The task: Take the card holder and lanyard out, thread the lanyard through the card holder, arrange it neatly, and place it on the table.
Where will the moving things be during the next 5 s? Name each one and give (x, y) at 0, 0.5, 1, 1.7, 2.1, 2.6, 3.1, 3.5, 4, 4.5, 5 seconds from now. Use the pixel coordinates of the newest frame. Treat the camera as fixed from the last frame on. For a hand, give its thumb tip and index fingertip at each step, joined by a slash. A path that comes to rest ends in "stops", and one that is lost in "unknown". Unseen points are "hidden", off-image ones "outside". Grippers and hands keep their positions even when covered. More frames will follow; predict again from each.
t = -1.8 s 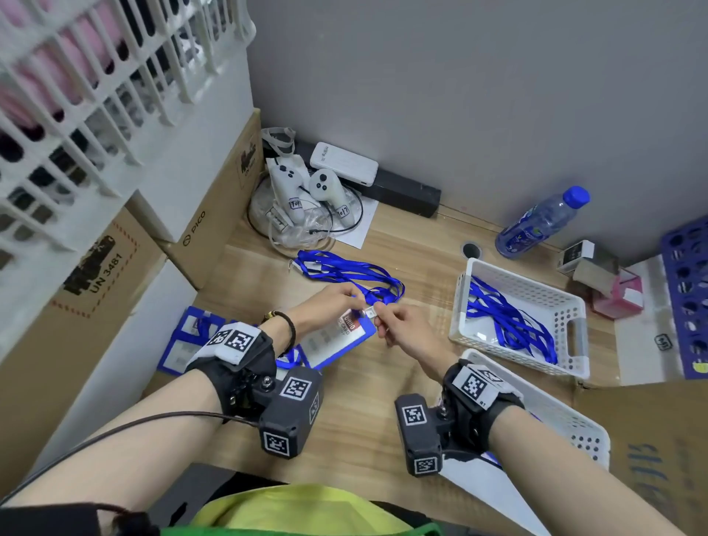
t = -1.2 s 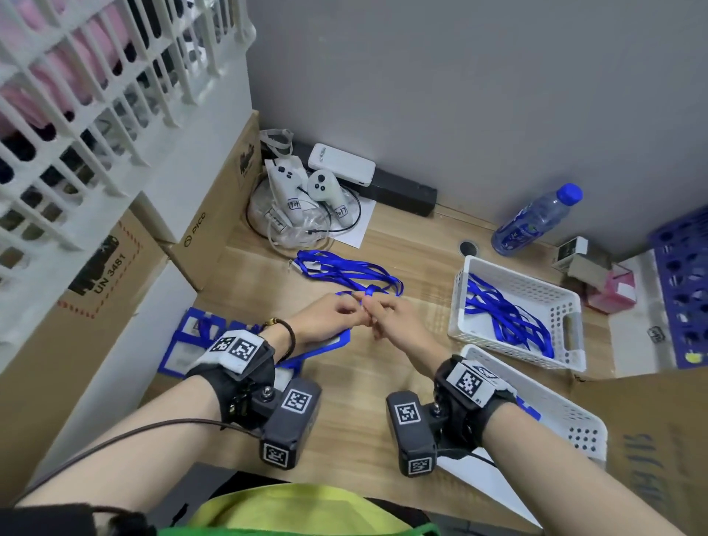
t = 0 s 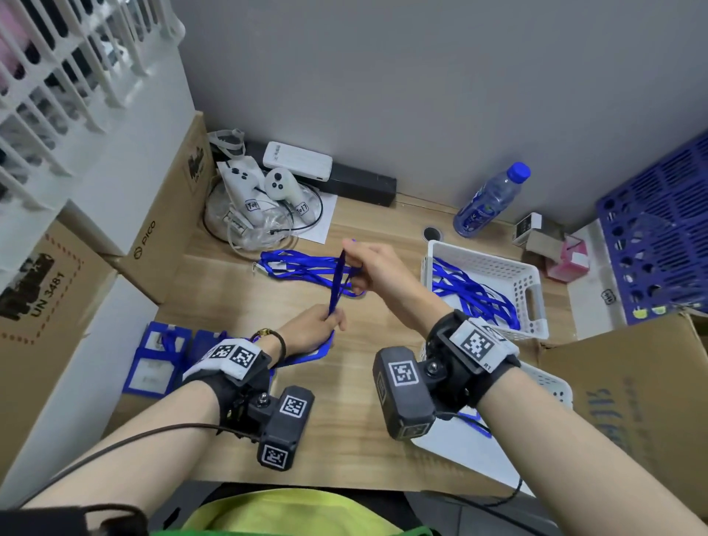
blue card holder: (304, 350) (287, 345) (272, 298) (362, 302) (394, 258) (421, 268) (423, 277) (408, 277) (437, 291) (354, 306) (321, 323)
blue lanyard: (337, 282) (361, 326) (330, 268) (314, 268) stops
blue lanyard: (481, 297) (481, 297) (481, 297) (481, 297) (481, 297) (475, 293) (471, 285) (473, 294) (468, 299) (421, 295) (393, 314)
left hand: (340, 309)/(343, 330) (313, 315)/(318, 328) (285, 262)/(287, 251) (387, 273)/(380, 276) (394, 251)/(391, 252) (423, 261)/(418, 260) (425, 270)/(417, 268) (409, 270)/(403, 269) (441, 287)/(441, 285) (356, 301)/(361, 299) (321, 320)/(329, 318)
right hand: (341, 243)/(359, 265) (403, 314)/(408, 332) (383, 268)/(377, 273) (388, 287)/(378, 291) (475, 304)/(459, 291) (472, 323)/(466, 317) (482, 290)/(481, 271) (448, 325)/(450, 321) (446, 246)/(447, 251) (439, 235)/(438, 244) (405, 260)/(394, 264)

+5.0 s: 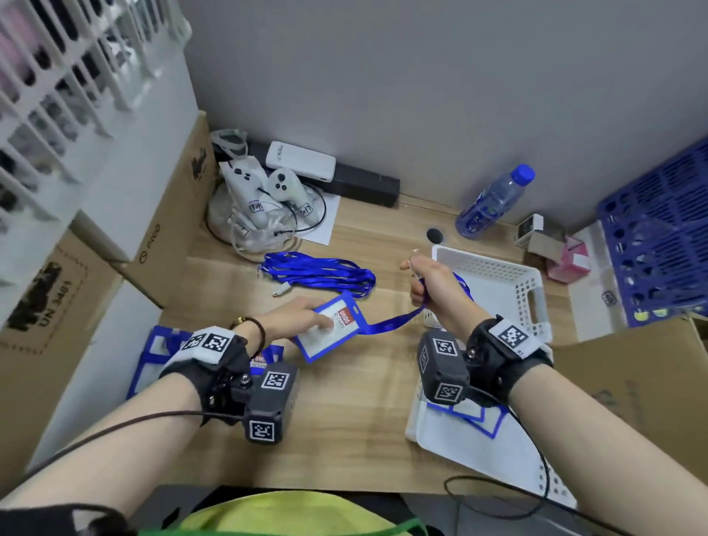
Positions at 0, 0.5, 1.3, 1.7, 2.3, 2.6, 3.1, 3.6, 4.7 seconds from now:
blue card holder: (329, 327) (323, 338) (344, 373) (339, 376) (343, 379) (345, 381) (330, 381) (337, 389) (361, 323)
blue lanyard: (400, 318) (367, 378) (392, 392) (389, 389) (390, 389) (392, 397) (386, 396) (390, 400) (364, 383)
left hand: (328, 324)/(337, 323) (315, 340)/(326, 334) (379, 353)/(363, 362) (376, 359)/(364, 371) (377, 358)/(363, 370) (378, 361)/(365, 374) (365, 362)/(346, 369) (372, 368)/(349, 375) (360, 331)/(360, 315)
right hand: (413, 265)/(401, 269) (354, 352)/(359, 368) (377, 358)/(385, 376) (366, 363)/(367, 380) (374, 362)/(365, 373) (371, 369)/(370, 381) (366, 369)/(373, 390) (375, 375)/(386, 395) (359, 360)/(359, 388)

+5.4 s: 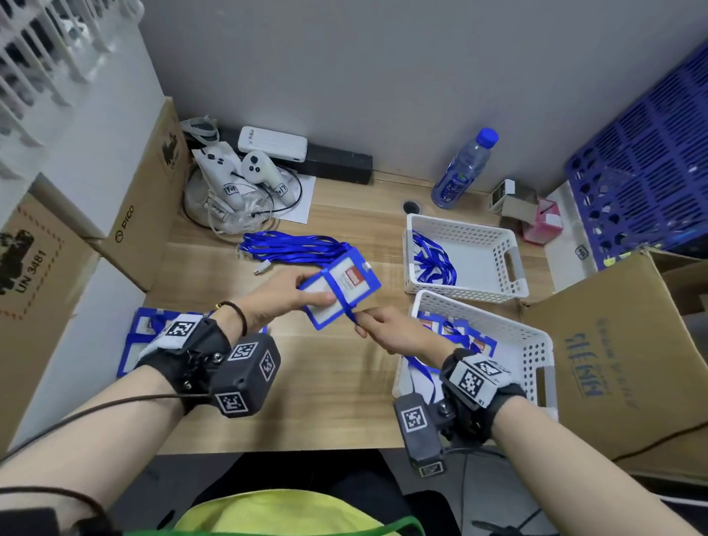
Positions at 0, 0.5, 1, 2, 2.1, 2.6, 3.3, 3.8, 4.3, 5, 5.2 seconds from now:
blue card holder: (340, 287) (339, 341) (343, 278) (349, 304) (350, 302) (349, 300) (345, 313) (330, 315) (334, 309) (319, 323) (322, 326)
blue lanyard: (346, 306) (346, 331) (346, 287) (336, 291) (341, 289) (348, 283) (345, 299) (329, 295) (342, 304) (335, 311) (337, 314)
left hand: (338, 299)/(340, 290) (333, 345)/(340, 337) (341, 284)/(346, 280) (345, 306)/(349, 302) (348, 305)/(350, 302) (352, 289)/(356, 295) (339, 304)/(352, 306) (329, 297)/(333, 306) (346, 305)/(333, 311) (329, 301)/(344, 281) (345, 303)/(352, 300)
right hand: (356, 312)/(368, 335) (348, 285)/(369, 309) (358, 302)/(368, 324) (341, 292)/(346, 302) (349, 288)/(349, 298) (347, 288)/(356, 285) (355, 309)/(355, 304) (339, 301)/(345, 305) (367, 303)/(344, 306) (342, 300)/(341, 301) (344, 301)/(340, 303)

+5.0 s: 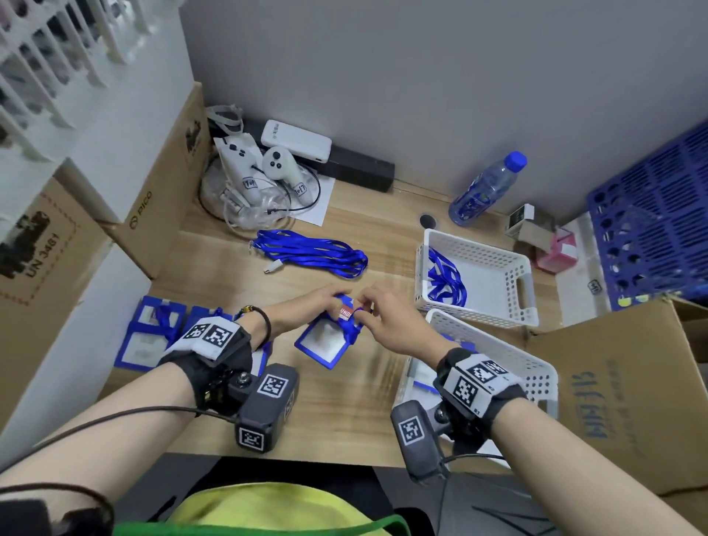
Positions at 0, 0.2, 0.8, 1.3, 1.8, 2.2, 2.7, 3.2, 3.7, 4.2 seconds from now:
blue card holder: (330, 335) (333, 338) (342, 348) (330, 371) (289, 360) (292, 354) (289, 356) (298, 318) (297, 300) (305, 289)
blue lanyard: (347, 324) (350, 327) (360, 332) (332, 362) (292, 352) (293, 347) (292, 348) (301, 311) (299, 295) (305, 290)
blue card holder with wrapped lanyard: (150, 333) (150, 333) (150, 333) (150, 333) (150, 333) (150, 333) (151, 331) (175, 295) (174, 282) (174, 282)
dark blue card holder with wrapped lanyard: (202, 318) (202, 318) (202, 318) (202, 318) (202, 318) (202, 318) (195, 339) (223, 298) (218, 283) (218, 283)
blue card holder with wrapped lanyard: (256, 351) (256, 351) (256, 351) (256, 351) (256, 351) (256, 351) (256, 351) (236, 265) (257, 264) (270, 278)
left hand: (344, 314)/(359, 293) (359, 318)/(367, 315) (365, 339)/(376, 330) (331, 338)/(335, 317) (244, 311)/(262, 301) (222, 310)/(212, 287) (226, 350)/(185, 332) (247, 311)/(209, 296) (270, 295)/(269, 286) (267, 299)/(269, 307)
right hand: (356, 313)/(354, 315) (357, 315)/(353, 316) (369, 319)/(376, 323) (346, 339)/(350, 338) (306, 336)/(307, 332) (300, 333)/(314, 324) (292, 367)/(295, 362) (309, 326)/(305, 318) (309, 309)/(310, 301) (318, 307)/(315, 283)

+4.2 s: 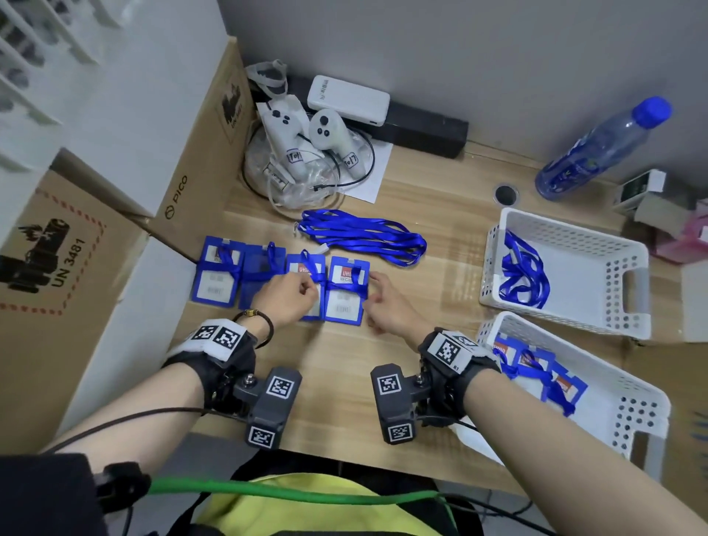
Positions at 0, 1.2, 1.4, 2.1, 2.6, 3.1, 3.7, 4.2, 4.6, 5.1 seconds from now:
blue card holder: (562, 390) (559, 405) (602, 409) (482, 320) (366, 329) (317, 334) (351, 307) (385, 349) (416, 305) (438, 322)
blue lanyard: (559, 396) (564, 396) (610, 404) (492, 311) (367, 309) (325, 313) (332, 313) (360, 374) (362, 335) (438, 366)
blue card holder with wrapped lanyard: (533, 370) (535, 386) (539, 388) (541, 378) stops
left hand: (311, 289)/(313, 298) (536, 371)/(535, 376) (554, 370)/(552, 373) (481, 287)/(480, 286) (365, 326)/(377, 308) (315, 313)/(320, 310) (335, 299)/(333, 290) (362, 325)/(363, 325) (347, 310)/(370, 306) (458, 295)/(431, 309)
right hand: (366, 302)/(363, 273) (564, 402)/(554, 395) (615, 400)/(614, 406) (491, 331)/(498, 303) (380, 312)/(382, 302) (327, 317)/(333, 309) (382, 296)/(372, 309) (397, 334)/(388, 331) (426, 292)/(434, 294) (442, 301)/(440, 296)

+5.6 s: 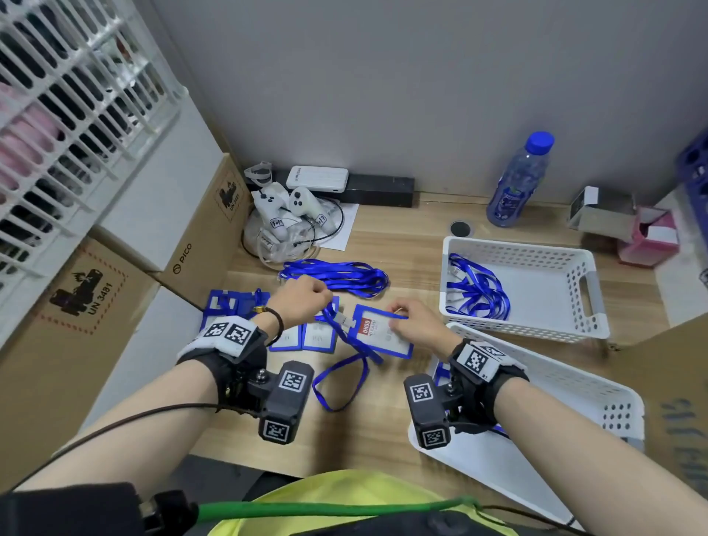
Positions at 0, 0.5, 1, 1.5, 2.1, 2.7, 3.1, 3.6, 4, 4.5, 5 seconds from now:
blue card holder: (383, 332) (359, 313) (308, 355) (323, 360) (344, 363) (334, 345) (291, 335) (301, 354) (289, 368) (279, 358) (291, 351)
blue lanyard: (344, 365) (334, 372) (329, 388) (334, 400) (327, 413) (362, 375) (344, 376) (338, 362) (329, 294) (324, 305) (327, 294)
left hand: (326, 294)/(318, 306) (338, 280)/(334, 308) (328, 303)/(331, 322) (334, 315)/(337, 331) (362, 321)/(365, 327) (346, 318)/(349, 322) (329, 293)/(332, 311) (335, 317)/(340, 328) (319, 340)/(313, 356) (318, 328)/(292, 284) (327, 307)/(326, 330)
right hand: (390, 320)/(384, 316) (372, 319)/(363, 307) (327, 303)/(323, 319) (337, 297)/(334, 314) (364, 295)/(375, 322) (370, 304)/(378, 333) (339, 316)/(331, 334) (335, 286)/(320, 307) (322, 271)/(330, 300) (316, 266)/(329, 284) (336, 250)/(347, 266)

